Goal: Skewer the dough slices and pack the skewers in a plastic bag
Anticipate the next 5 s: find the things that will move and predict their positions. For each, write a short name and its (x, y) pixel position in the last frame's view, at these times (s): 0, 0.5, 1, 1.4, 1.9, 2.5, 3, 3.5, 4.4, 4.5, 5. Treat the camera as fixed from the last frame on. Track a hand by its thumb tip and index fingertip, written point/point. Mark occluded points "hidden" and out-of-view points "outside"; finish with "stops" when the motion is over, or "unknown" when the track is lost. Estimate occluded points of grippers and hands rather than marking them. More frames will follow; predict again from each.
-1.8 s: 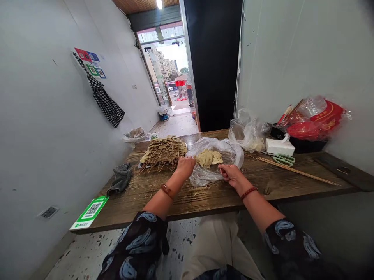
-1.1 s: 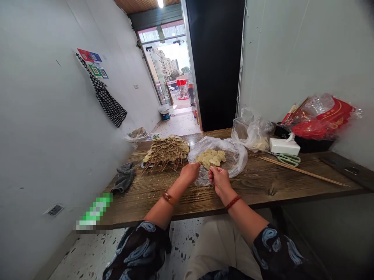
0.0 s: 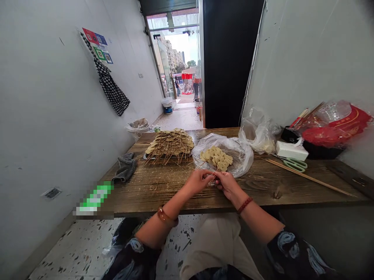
small bunch of skewered dough slices: (217, 159) (219, 157) (221, 156) (221, 157) (219, 158) (221, 159) (230, 157) (233, 160) (227, 165) (226, 166) (221, 175)
translucent white plastic bag: (224, 156) (222, 155) (224, 156) (222, 156) (222, 156) (222, 156) (224, 159) (229, 163) (219, 166) (218, 168) (216, 176)
left hand: (211, 176)/(213, 174) (203, 165)/(200, 161) (209, 167)/(208, 166) (217, 170)/(214, 175) (221, 178)/(222, 182) (212, 171)/(211, 168) (206, 159)/(199, 152) (209, 152)/(204, 152) (204, 135)/(198, 130) (213, 135)/(209, 129) (217, 140)/(217, 139)
right hand: (212, 172)/(215, 175) (218, 170)/(219, 172) (218, 168)/(221, 171) (217, 169)/(220, 174) (217, 172)/(221, 178) (221, 172)/(223, 176) (234, 175)/(238, 182) (239, 178)/(241, 184) (239, 183)/(242, 189) (239, 185)/(243, 190) (241, 189)/(246, 193)

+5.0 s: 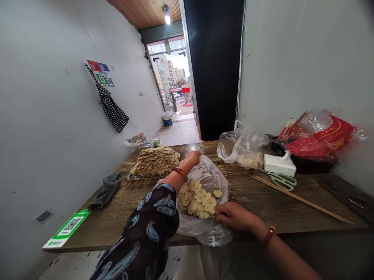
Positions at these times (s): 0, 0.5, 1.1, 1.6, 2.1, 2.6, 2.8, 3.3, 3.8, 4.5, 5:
small bunch of skewered dough slices: (199, 200) (210, 189) (207, 183) (205, 184) (201, 184) (200, 182) (200, 182) (200, 182) (201, 183) (201, 183) (207, 188)
translucent white plastic bag: (202, 198) (211, 184) (206, 177) (206, 177) (206, 177) (206, 177) (206, 177) (206, 177) (206, 177) (207, 177) (216, 181)
single round dough slice: (217, 194) (217, 194) (217, 194) (215, 194) (213, 190) (238, 147) (233, 134) hidden hidden hidden hidden
left hand: (199, 159)/(200, 157) (231, 155)/(241, 142) (210, 214)/(206, 197) (202, 213)/(199, 193) (195, 209)/(193, 191) (194, 207)/(191, 191) (194, 207)/(191, 192) (195, 206)/(191, 192) (195, 206)/(191, 194) (197, 209)/(194, 194) (195, 212)/(195, 192)
right hand: (219, 218)/(224, 223) (218, 208)/(221, 217) (206, 205)/(208, 217) (219, 193)/(219, 194) (219, 189)/(222, 190) (242, 147)/(242, 145) (237, 135)/(235, 134) (256, 152)/(259, 149) (244, 136)/(244, 135) (236, 171)/(240, 169) (245, 175)/(243, 175)

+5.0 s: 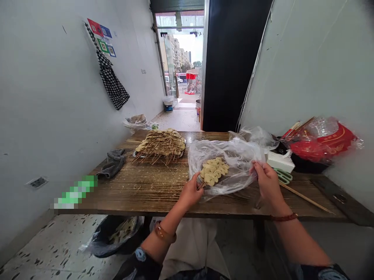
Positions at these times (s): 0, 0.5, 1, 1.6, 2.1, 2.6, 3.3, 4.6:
small bunch of skewered dough slices: (213, 172) (212, 176) (213, 178) (199, 170) (198, 176) (201, 176) (199, 177) (259, 179)
translucent white plastic bag: (226, 166) (228, 171) (226, 169) (223, 165) (213, 164) (213, 164) (213, 164) (205, 161)
left hand: (201, 190)/(201, 174) (201, 187)/(201, 179) (205, 188)/(198, 194) (187, 183)/(181, 189) (199, 187)/(197, 193) (208, 197)/(210, 196) (194, 213)/(196, 199) (182, 168)/(182, 160)
right hand: (255, 163)/(251, 163) (265, 170)/(272, 161) unknown

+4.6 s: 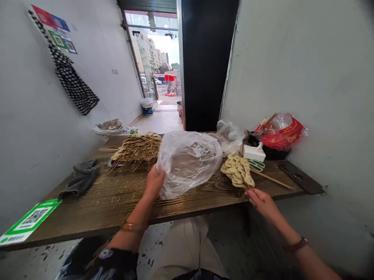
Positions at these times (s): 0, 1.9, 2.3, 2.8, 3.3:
small bunch of skewered dough slices: (238, 172) (228, 181) stops
translucent white plastic bag: (189, 162) (181, 158) (190, 164) (171, 165) (191, 151)
left hand: (166, 172)/(165, 165) (120, 161)/(126, 157) (143, 171)/(149, 158) (155, 149)/(158, 143) (149, 143)/(150, 142)
right hand: (247, 191)/(245, 197) (221, 143)/(218, 136) (228, 155)/(225, 150) (184, 179)/(181, 156) unknown

